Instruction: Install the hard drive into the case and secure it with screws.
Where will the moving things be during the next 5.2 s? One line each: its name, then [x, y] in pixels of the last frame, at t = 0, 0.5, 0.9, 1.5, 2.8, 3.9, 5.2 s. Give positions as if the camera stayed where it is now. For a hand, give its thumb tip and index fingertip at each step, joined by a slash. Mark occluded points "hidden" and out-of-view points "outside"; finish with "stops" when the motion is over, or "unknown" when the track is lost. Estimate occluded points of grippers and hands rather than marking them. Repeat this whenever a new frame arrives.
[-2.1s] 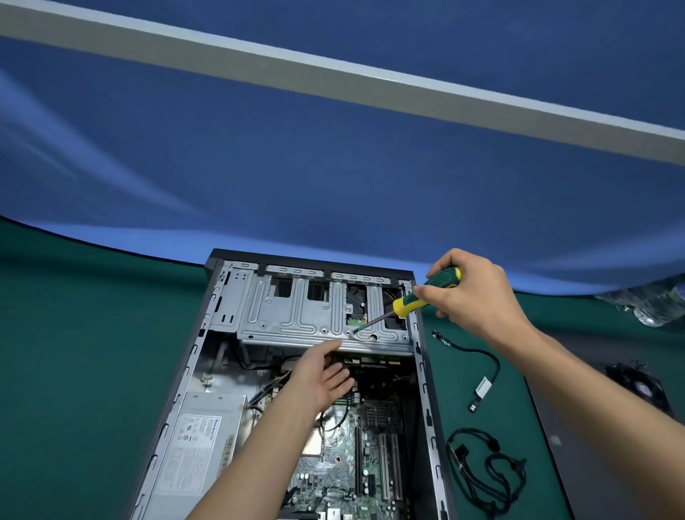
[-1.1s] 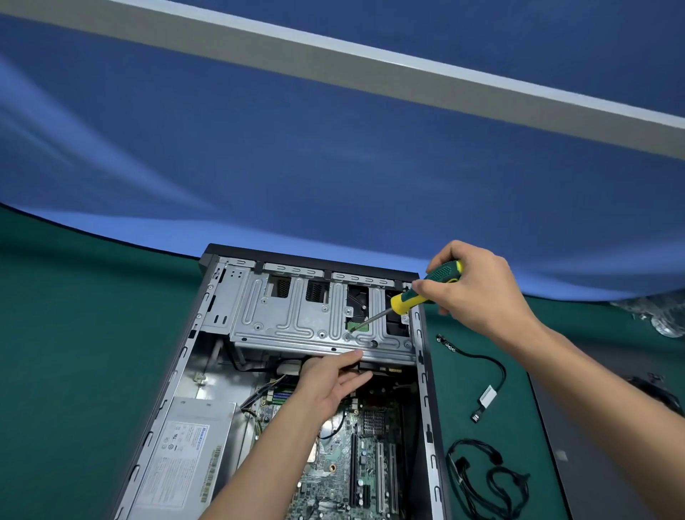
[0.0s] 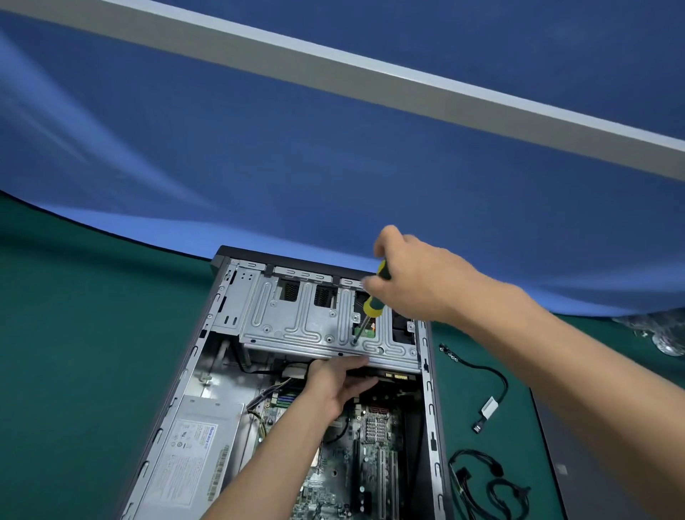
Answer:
right hand: [363, 269]/[386, 262] [365, 282]/[380, 265] [368, 274]/[393, 262] [385, 270]/[397, 268] [379, 266]/[395, 274] [376, 278]/[388, 264] [385, 275]/[413, 276]

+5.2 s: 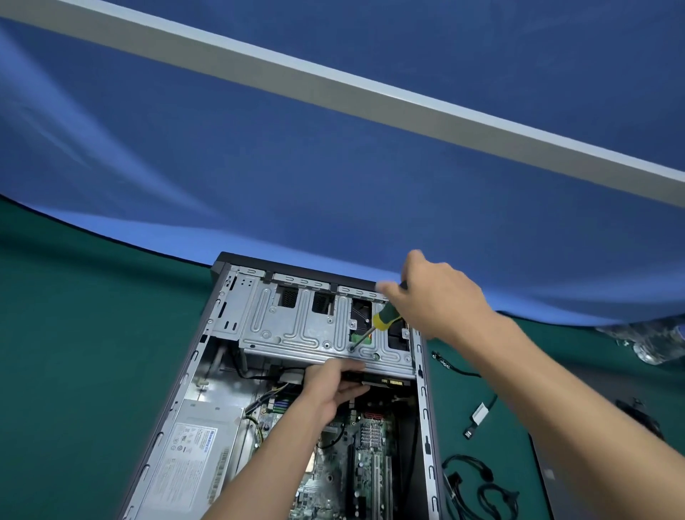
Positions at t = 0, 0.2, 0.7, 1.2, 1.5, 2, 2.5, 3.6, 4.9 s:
green and yellow screwdriver: [384, 317] [384, 319] [378, 314] [371, 320] [411, 353] [469, 341] [454, 353] [482, 322] [424, 327]
small silver screw: hidden hidden hidden hidden hidden hidden [441, 353] [452, 326] [351, 293]
left hand: [367, 372]/[362, 363] [367, 372]/[362, 364] [367, 370]/[364, 364] [363, 368]/[363, 368] [366, 361]/[355, 376] [391, 328]/[389, 345] [402, 323]/[396, 339] [423, 310]/[435, 330] [342, 288]/[358, 288]
right hand: [384, 283]/[410, 285] [386, 283]/[410, 290] [373, 277]/[396, 271] [386, 300]/[390, 305] [425, 355]/[433, 358] [458, 351]/[475, 369] [446, 356]/[444, 362] [451, 323]/[456, 328] [422, 331]/[422, 315]

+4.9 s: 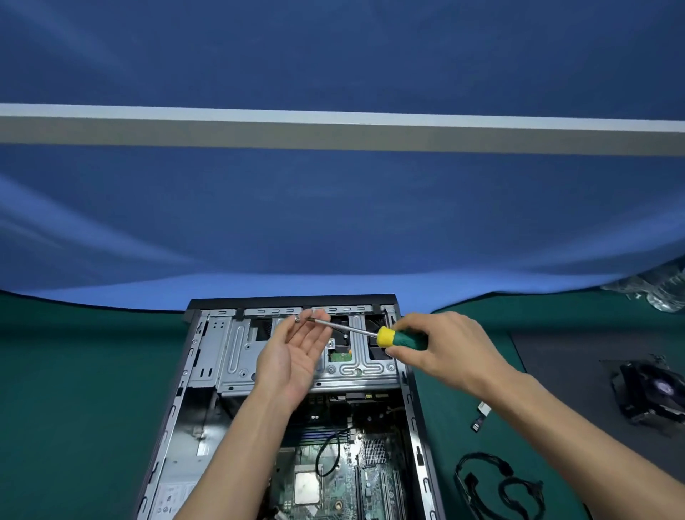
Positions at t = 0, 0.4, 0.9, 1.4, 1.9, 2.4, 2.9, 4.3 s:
green and yellow screwdriver: [385, 337] [372, 333] [378, 329] [363, 315] [379, 316] [379, 321] [370, 316] [335, 307]
small silver screw: [307, 318] [294, 319] [302, 326] [298, 331] [314, 337] [327, 345] [324, 344] [315, 347]
left hand: [299, 314]/[315, 311] [292, 314]/[306, 312] [303, 321]/[315, 328] [302, 328]/[314, 332] [306, 373]/[321, 369] [342, 376]/[342, 374] [349, 385]/[349, 379] [347, 383]/[347, 371]
right hand: [381, 343]/[384, 325] [369, 336]/[375, 324] [374, 330]/[384, 326] [385, 289]/[398, 296] [400, 288]/[413, 298] [397, 294]/[406, 299] [383, 287]/[391, 292] [322, 268]/[350, 269]

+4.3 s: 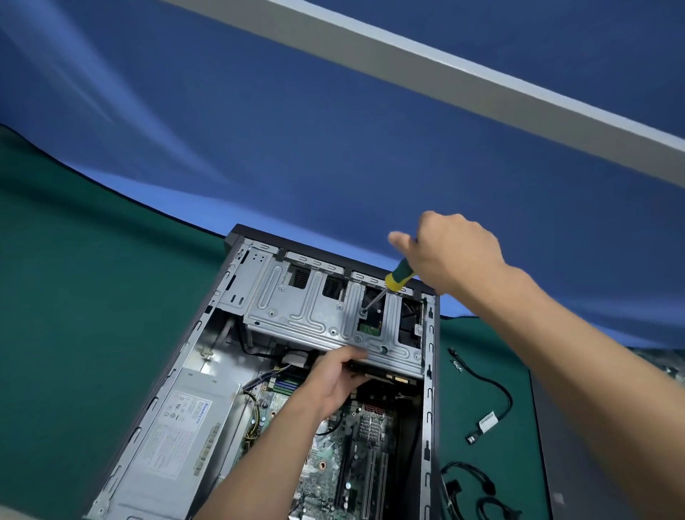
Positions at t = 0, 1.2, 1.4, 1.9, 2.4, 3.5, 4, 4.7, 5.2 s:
right hand: [398, 235]/[427, 245] [393, 254]/[406, 239] [398, 251]/[413, 240] [397, 255]/[410, 242] [398, 254]/[408, 246] [405, 254]/[417, 259] [399, 248]/[418, 256] [408, 240]/[425, 256] [416, 252]/[432, 265]

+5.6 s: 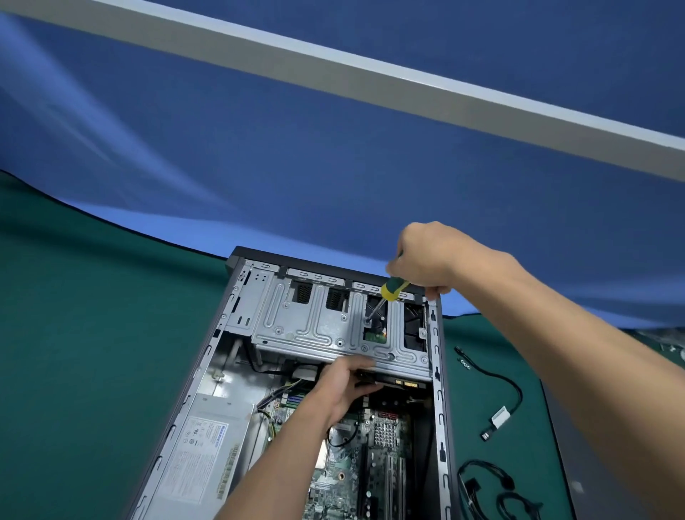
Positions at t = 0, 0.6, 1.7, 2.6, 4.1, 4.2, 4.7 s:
green and yellow screwdriver: [392, 288] [419, 387] [449, 424] [481, 445] hidden hidden hidden
black multi-wire power cable: [496, 491] [496, 491] [496, 491] [509, 454] [332, 423] [338, 421] [343, 428]
left hand: [376, 365]/[379, 355] [374, 358]/[368, 361] [440, 390]/[445, 408] [446, 394]/[449, 410] [344, 357]/[332, 383] [360, 368]/[341, 391] [348, 350]/[346, 353]
right hand: [399, 264]/[414, 275] [423, 407]/[434, 412] [444, 433]/[451, 432] [509, 466]/[520, 494] [388, 357]/[383, 385] [379, 382]/[384, 400] [394, 392]/[392, 404]

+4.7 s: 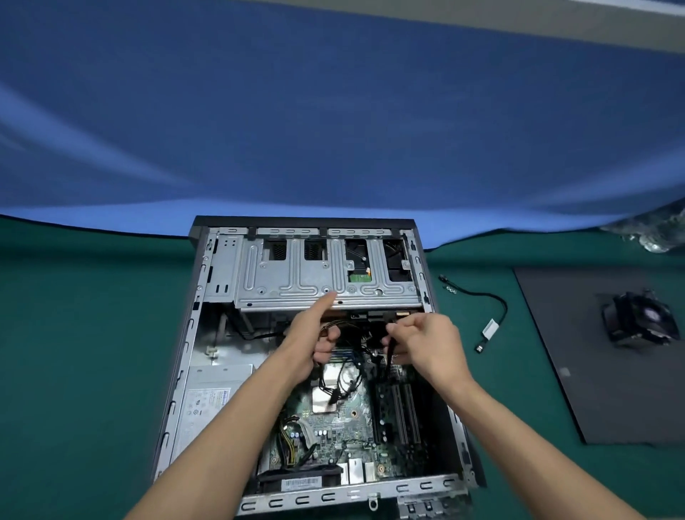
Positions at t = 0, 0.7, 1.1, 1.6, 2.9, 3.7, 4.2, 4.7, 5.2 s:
black multi-wire power cable: [347, 370] [346, 363] [346, 365] [348, 361] [326, 374] [336, 371] [334, 365] [336, 351] [326, 346]
left hand: [336, 295]/[336, 300] [329, 286]/[353, 326] [330, 288]/[332, 308] [333, 289]/[329, 307] [308, 330]/[312, 341] [332, 349]/[338, 328] [340, 335]/[344, 323] [337, 335]/[348, 326] [329, 331]/[334, 326]
right hand: [388, 323]/[388, 333] [402, 324]/[398, 344] [401, 321]/[401, 342] [402, 320]/[402, 336] [346, 360]/[348, 355] [350, 342]/[346, 340] [349, 351]/[348, 350] [365, 354]/[355, 328] [351, 358]/[340, 346]

